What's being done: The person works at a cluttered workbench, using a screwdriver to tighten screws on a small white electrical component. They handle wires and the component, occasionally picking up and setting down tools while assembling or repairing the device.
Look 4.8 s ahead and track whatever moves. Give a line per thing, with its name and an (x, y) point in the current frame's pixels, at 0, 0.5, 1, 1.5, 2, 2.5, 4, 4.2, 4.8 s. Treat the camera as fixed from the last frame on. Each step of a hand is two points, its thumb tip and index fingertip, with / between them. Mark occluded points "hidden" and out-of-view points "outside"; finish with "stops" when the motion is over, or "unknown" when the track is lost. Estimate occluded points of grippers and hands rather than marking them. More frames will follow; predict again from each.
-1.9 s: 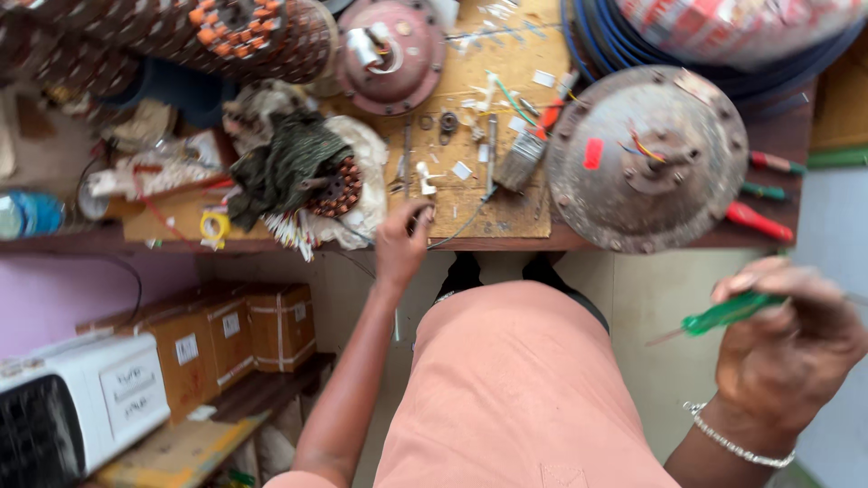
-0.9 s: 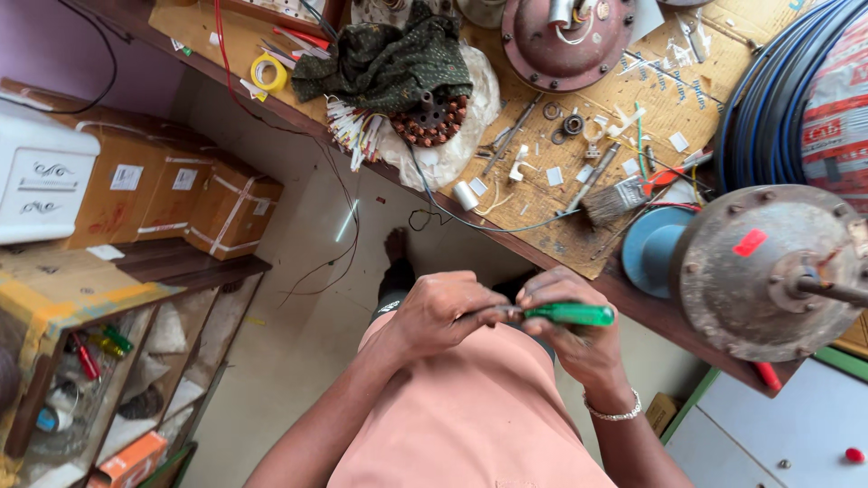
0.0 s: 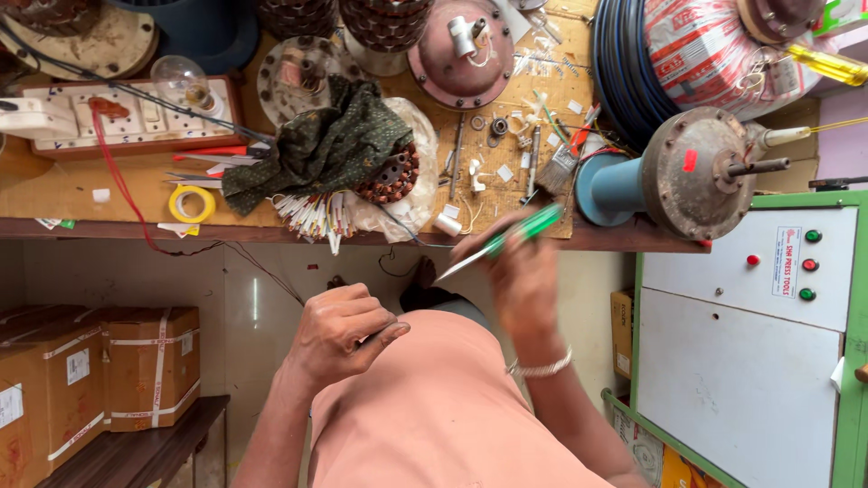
green-handled screwdriver: (515, 235) (551, 82) (534, 164) (471, 232) (594, 198) (481, 248) (332, 122) (337, 119) (308, 107)
beige terminal block: (521, 126) (524, 134) (527, 143) (451, 217) (483, 209) (336, 232) hidden hidden (235, 111)
left hand: (404, 326)/(383, 331) (425, 311)/(421, 308) (440, 235)/(438, 224) (453, 231)/(455, 202) (482, 228)/(471, 197) (350, 241)/(329, 221) outside outside (182, 128)/(178, 93)
right hand: (511, 237)/(502, 229) (537, 91)/(555, 96) (540, 134)/(529, 146) (476, 208)/(461, 219) (569, 203)/(561, 199) (476, 254)/(467, 252) (319, 131)/(324, 120) (319, 125)/(323, 115) (274, 108)/(272, 89)

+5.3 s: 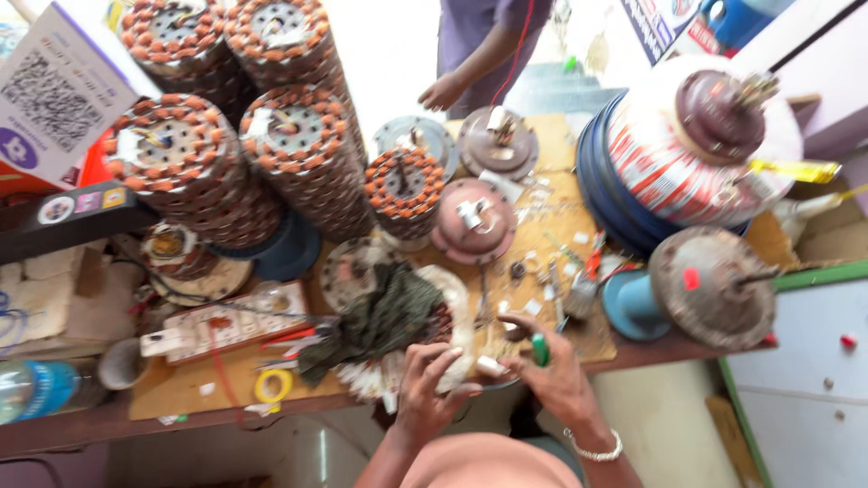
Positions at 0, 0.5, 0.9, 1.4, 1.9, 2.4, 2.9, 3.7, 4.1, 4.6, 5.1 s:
green-handled screwdriver: (540, 350) (673, 302) (650, 330) (675, 291) (656, 298) (663, 296) (648, 299) (663, 302) (658, 291) (651, 291) (648, 301)
beige terminal block: (453, 342) (575, 344) (574, 313) (586, 314) (585, 321) (589, 323) (583, 326) (585, 329) (582, 319) stops
left hand: (477, 383)/(461, 347) (594, 354)/(590, 324) (579, 320)/(568, 299) (591, 326)/(583, 302) (591, 330)/(580, 309) (593, 331)/(582, 311) (589, 333)/(577, 314) (592, 334)/(582, 313) (589, 325)/(578, 305) stops
right hand: (501, 361)/(504, 317) (661, 299)/(640, 306) (631, 340)/(627, 310) (651, 302)/(689, 264) (630, 306)/(669, 281) (645, 300)/(658, 269) (660, 305)/(652, 282) (647, 300)/(648, 277) (650, 296)/(651, 269) (659, 292)/(651, 272) (646, 298)/(645, 277)

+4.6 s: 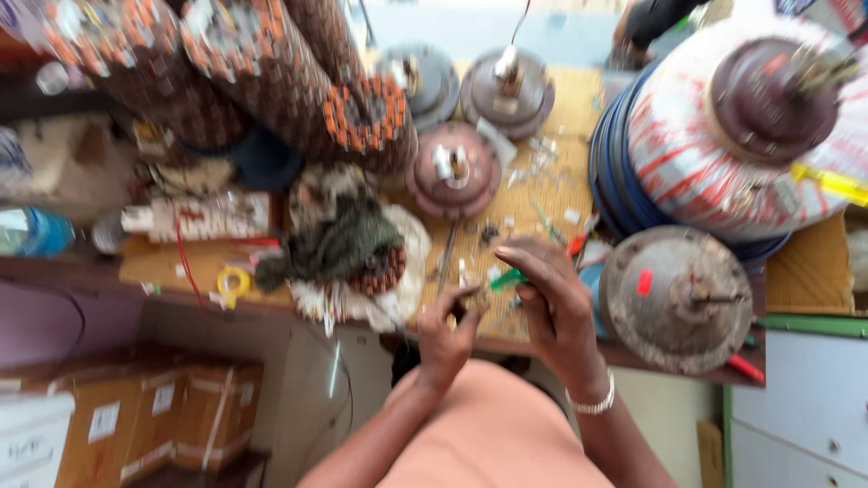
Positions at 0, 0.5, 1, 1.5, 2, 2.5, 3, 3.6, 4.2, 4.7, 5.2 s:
green-handled screwdriver: (506, 281) (494, 290) (541, 286) (583, 351) (592, 347) (536, 300) (536, 296) (537, 290) (536, 298) (525, 304) (534, 312)
white terminal block: (462, 274) (462, 274) (462, 274) (462, 274) (462, 274) (462, 274) (462, 274) (472, 287) (499, 284) (486, 289) (489, 304)
beige terminal block: (476, 300) (478, 302) (485, 276) hidden hidden hidden hidden hidden hidden hidden hidden
left hand: (485, 309)/(477, 288) (485, 311)/(479, 286) (492, 284)/(488, 251) (471, 256)/(485, 240) (474, 241)/(476, 241) (479, 242)/(489, 238) (435, 313)/(439, 302) (467, 293)/(479, 285) (497, 305)/(493, 283) (490, 300)/(487, 295) (492, 316)/(493, 300)
right hand: (518, 285)/(510, 260) (495, 286)/(501, 263) (538, 289)/(546, 272) (576, 341)/(585, 328) (585, 341)/(591, 326) (521, 294)/(525, 292) (492, 257)/(492, 251) (520, 283)/(516, 285) (514, 285)/(514, 290) (497, 297)/(499, 298) (511, 304)/(509, 307)

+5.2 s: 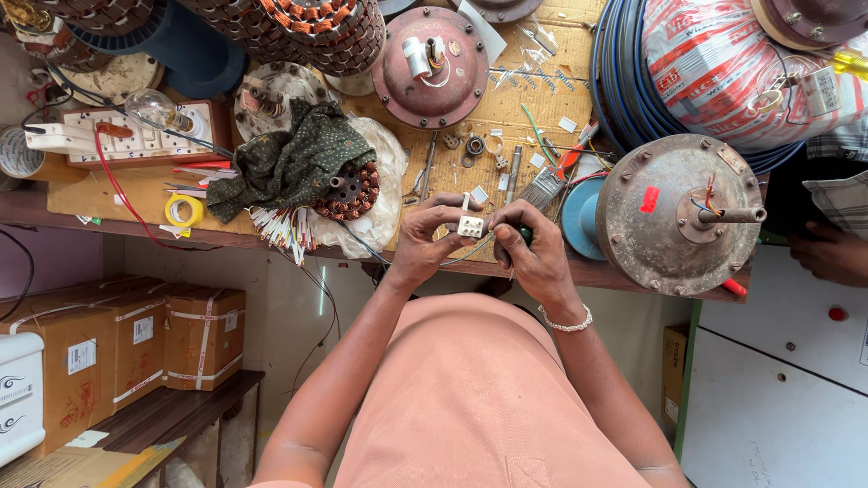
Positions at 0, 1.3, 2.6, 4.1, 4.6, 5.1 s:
green-handled screwdriver: (523, 235) (515, 217) (569, 214) (520, 178) (521, 169) (492, 215)
white terminal block: (471, 225) (398, 206) (360, 238) (353, 235) (352, 237) (361, 236)
left hand: (475, 238)/(476, 220) (403, 217)/(403, 196) (366, 246)/(365, 227) (355, 245)/(346, 228) (355, 247)/(346, 228) (363, 246)/(357, 229)
right hand: (498, 226)/(494, 228) (498, 210)/(504, 211) (551, 193)/(549, 199) (499, 171)/(502, 171) (496, 158)/(498, 160) (471, 209)/(478, 209)

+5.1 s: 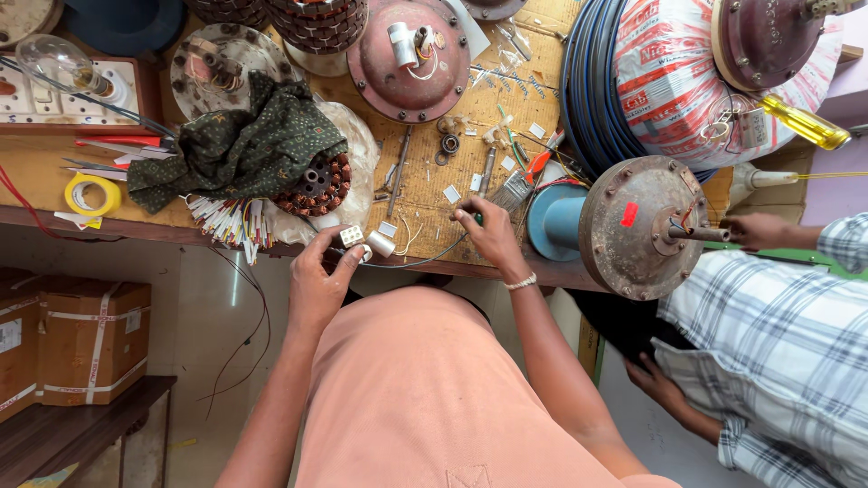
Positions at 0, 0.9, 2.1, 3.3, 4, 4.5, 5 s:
green-handled screwdriver: (477, 218) hidden (505, 216) (530, 236) (531, 248) (526, 258) (531, 260)
white terminal block: (351, 237) (356, 241) (436, 230) (476, 219) (484, 248) (474, 250) (477, 249)
left hand: (359, 249)/(348, 229) (364, 252)/(354, 229) (435, 243)/(434, 216) (465, 229)/(480, 203) (486, 258)/(494, 242) (485, 255)/(490, 239) (485, 247)/(481, 240)
right hand: (458, 211)/(462, 211) (516, 151)/(523, 147) (490, 189)/(488, 190) (510, 218)/(505, 219) (501, 249)/(495, 253) (497, 254)/(493, 249) (494, 256)/(498, 236)

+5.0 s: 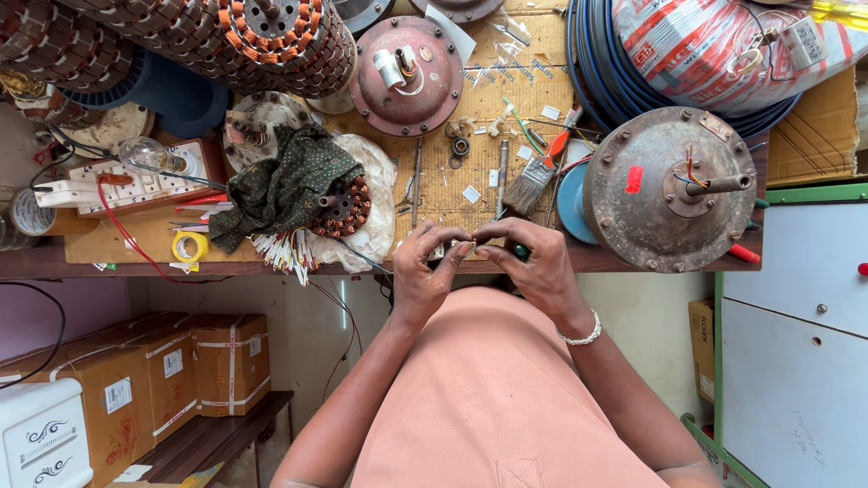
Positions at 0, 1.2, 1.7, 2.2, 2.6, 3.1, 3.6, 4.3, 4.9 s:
green-handled screwdriver: (519, 251) (507, 246) (496, 255) (484, 266) (555, 217) (461, 219) (462, 223) (463, 230) (466, 240)
white terminal block: (461, 247) (450, 246) (440, 246) (424, 248) (381, 258) (363, 250) (375, 249) (410, 238) (422, 250)
left hand: (468, 244)/(465, 237) (457, 261)/(422, 210) (445, 261)/(425, 214) (435, 259)/(403, 214) (389, 268)/(368, 243) (374, 259)/(352, 237) (384, 254)/(366, 233) (419, 248)/(403, 229) (431, 257)/(419, 238)
right hand: (479, 252)/(480, 231) (465, 250)/(470, 239) (459, 246)/(456, 233) (450, 251)/(441, 240) (531, 200)/(523, 196) (452, 221)/(449, 209) (437, 204)/(445, 201) (428, 234)/(432, 227) (436, 245)/(440, 238)

